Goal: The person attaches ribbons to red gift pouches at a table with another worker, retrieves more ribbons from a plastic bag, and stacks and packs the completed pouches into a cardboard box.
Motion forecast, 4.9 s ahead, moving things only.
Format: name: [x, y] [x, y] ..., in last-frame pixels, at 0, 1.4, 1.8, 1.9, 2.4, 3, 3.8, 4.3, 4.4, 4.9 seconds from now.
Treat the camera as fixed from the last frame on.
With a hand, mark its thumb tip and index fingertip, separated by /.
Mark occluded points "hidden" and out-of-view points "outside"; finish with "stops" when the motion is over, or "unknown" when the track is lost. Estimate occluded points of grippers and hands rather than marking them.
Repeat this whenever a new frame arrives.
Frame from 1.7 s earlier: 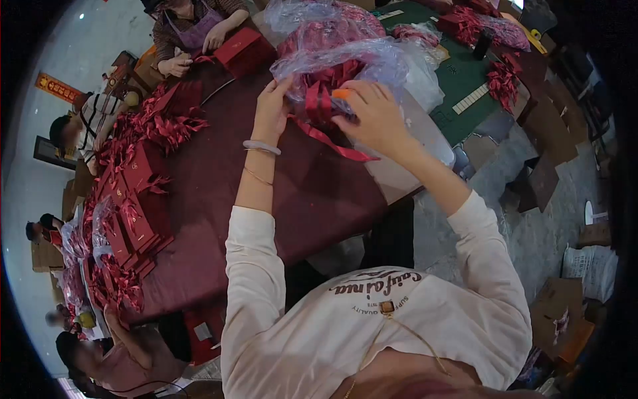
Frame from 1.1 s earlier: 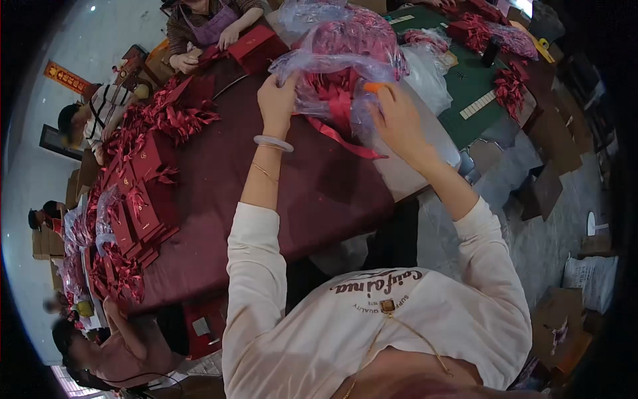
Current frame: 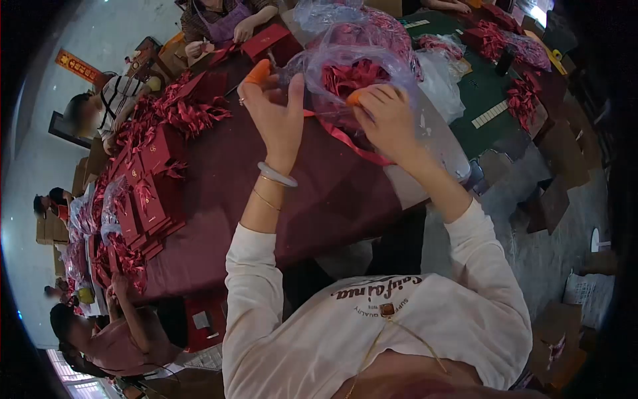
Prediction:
clear plastic bag of red ribbons: [357, 68] [377, 73] [348, 83] [344, 87] [359, 86] [360, 70] [362, 75] [370, 77] [361, 74] [358, 71]
left hand: [308, 80]/[294, 72] [330, 124]/[336, 108] [293, 120]/[294, 114] [291, 121]/[292, 116] [324, 90]/[311, 74] [300, 43]/[301, 49] [296, 82]/[298, 82] [334, 61]/[322, 40] [326, 51]/[322, 43] [320, 50]/[293, 44]
right hand: [358, 110]/[357, 100] [359, 137]/[370, 123] [404, 138]/[405, 134] [412, 140]/[412, 136] [401, 101]/[417, 81] [425, 72]/[424, 71] [424, 75]/[419, 71] [410, 55]/[411, 59] [392, 46]/[394, 46] [405, 40]/[421, 37]

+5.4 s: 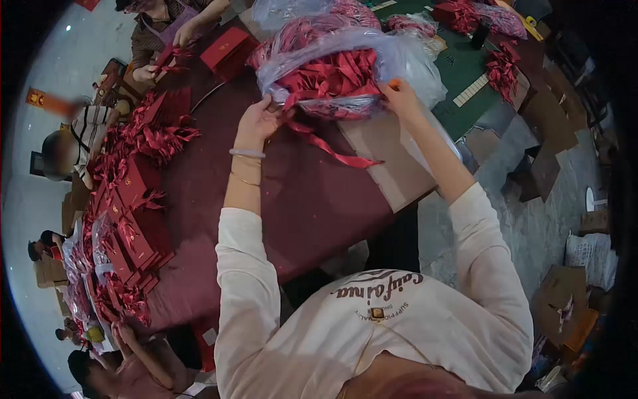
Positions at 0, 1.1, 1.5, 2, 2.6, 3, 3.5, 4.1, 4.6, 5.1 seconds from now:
single red satin ribbon: [327, 148] [315, 58] hidden hidden hidden hidden hidden hidden hidden hidden
black smartphone: [466, 156] [466, 156] [466, 156] [466, 156] [468, 165] [470, 171] [457, 141] hidden hidden hidden
left hand: [267, 92]/[275, 93] [315, 78]/[307, 69] [335, 117]/[328, 101] [326, 152]/[327, 136] [270, 246]/[262, 241] [275, 251]/[270, 249] [274, 247]/[267, 250] [275, 246]/[268, 252] [285, 251]/[277, 252] [241, 282]/[240, 278]
right hand: [383, 79]/[386, 84] [331, 70]/[334, 60] [341, 93]/[323, 78] [332, 94]/[331, 81] [424, 263]/[430, 254] [448, 177]/[468, 174] [444, 152]/[464, 155] [424, 234]/[434, 221] [392, 257]/[395, 245] [317, 302]/[323, 294]

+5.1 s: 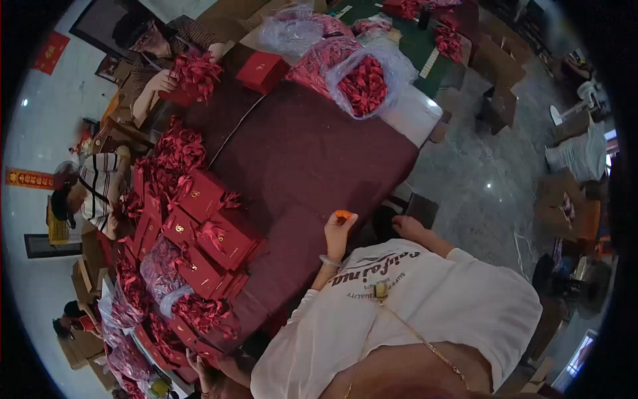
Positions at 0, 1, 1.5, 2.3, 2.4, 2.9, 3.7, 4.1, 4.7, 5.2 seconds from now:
stack of red gift pouches: hidden [451, 322] [451, 322] [451, 322] [451, 322] [465, 306] [465, 333] [481, 329] [445, 272] [392, 271]
left hand: [354, 216]/[351, 215] [416, 311]/[427, 301] [438, 326]/[448, 305] [414, 302]/[413, 296] [417, 297]/[415, 290] [425, 305]/[422, 300] [438, 306]/[437, 302] [476, 344]/[493, 310] [439, 240]/[454, 249] [374, 238]/[396, 241]
right hand: [393, 226]/[393, 221] [416, 312]/[428, 312] [432, 319]/[440, 319] [447, 353]/[448, 349] [452, 342]/[451, 336] [474, 317]/[475, 305] [470, 342]/[467, 343] [478, 358]/[484, 359] [447, 339]/[485, 308] [426, 293]/[451, 250]

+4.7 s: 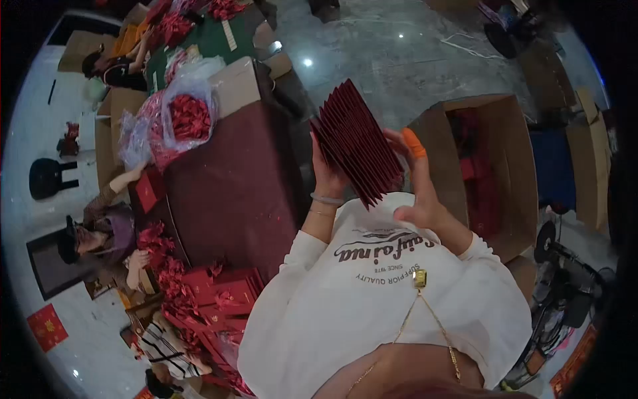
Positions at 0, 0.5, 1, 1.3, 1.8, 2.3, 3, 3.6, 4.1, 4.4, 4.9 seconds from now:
stack of red gift pouches: [357, 145] [323, 195] [311, 215] [301, 218] [298, 217] [301, 214] [326, 204] [372, 196] [368, 200] [364, 202] [362, 202]
left hand: [314, 135]/[342, 122] [280, 192]/[299, 173] [266, 222]/[279, 205] [258, 231]/[271, 209] [255, 228]/[267, 204] [262, 227]/[274, 206] unknown
right hand: [387, 205]/[402, 129] [315, 191]/[301, 138] [298, 219]/[255, 192] [288, 227]/[265, 234] [281, 224]/[256, 225] [270, 248]/[247, 225] [326, 212]/[321, 170] [389, 187]/[381, 148] [374, 184]/[361, 140] [363, 189]/[348, 141] [348, 196]/[345, 133]

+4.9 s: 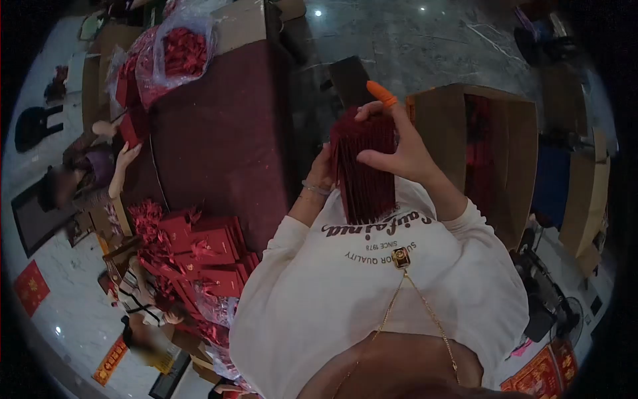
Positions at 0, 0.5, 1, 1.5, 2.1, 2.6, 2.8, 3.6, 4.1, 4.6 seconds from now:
stack of red gift pouches: [364, 165] [430, 148] [400, 139] [400, 149] [424, 139] [409, 91] [326, 68] [146, 201] [170, 192] [170, 184]
thin stack of red gift pouches: hidden hidden hidden [482, 159] [506, 160] [488, 130] [389, 86] [189, 169] [212, 165] [209, 176]
left hand: [327, 140]/[355, 125] [373, 137]/[376, 127] [377, 124]/[378, 122] [380, 137]/[378, 132] [392, 127]/[392, 122] [377, 97]/[363, 83] [334, 96]/[314, 84] [181, 185]/[176, 190] [214, 168]/[190, 158] [212, 194]/[191, 183]
right hand: [358, 160]/[367, 89] [434, 133]/[451, 98] [472, 152]/[487, 155] [479, 154]/[489, 151] [510, 175]/[512, 171] [492, 154]/[500, 144] [411, 114]/[411, 98] [212, 163]/[211, 156] [224, 159]/[193, 139] [222, 164]/[192, 149]

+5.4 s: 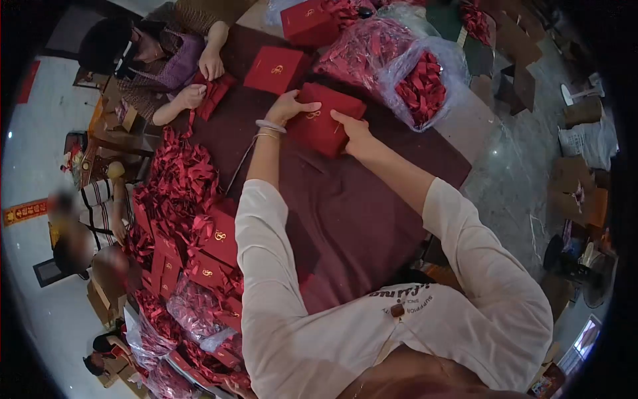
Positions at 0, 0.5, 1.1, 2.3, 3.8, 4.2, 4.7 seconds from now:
stack of red gift pouches: [325, 119] [295, 152] [288, 165] [494, 331] hidden hidden hidden
thin stack of red gift pouches: [323, 117] [293, 152] [288, 161] hidden hidden hidden hidden
small stack of red gift pouches: hidden hidden hidden [443, 328] [492, 341] [503, 322] [495, 328]
left hand: [321, 104]/[296, 92] [291, 141]/[276, 119] [290, 148]/[274, 127] [489, 298]/[485, 301] [510, 342]/[507, 334] [508, 324]/[511, 311] [501, 328]/[504, 315]
right hand: [328, 113]/[349, 120] [300, 146]/[331, 150] [318, 154]/[344, 151] [445, 328]/[445, 327] [486, 354]/[482, 347] [447, 343]/[442, 351] [428, 333]/[440, 340]

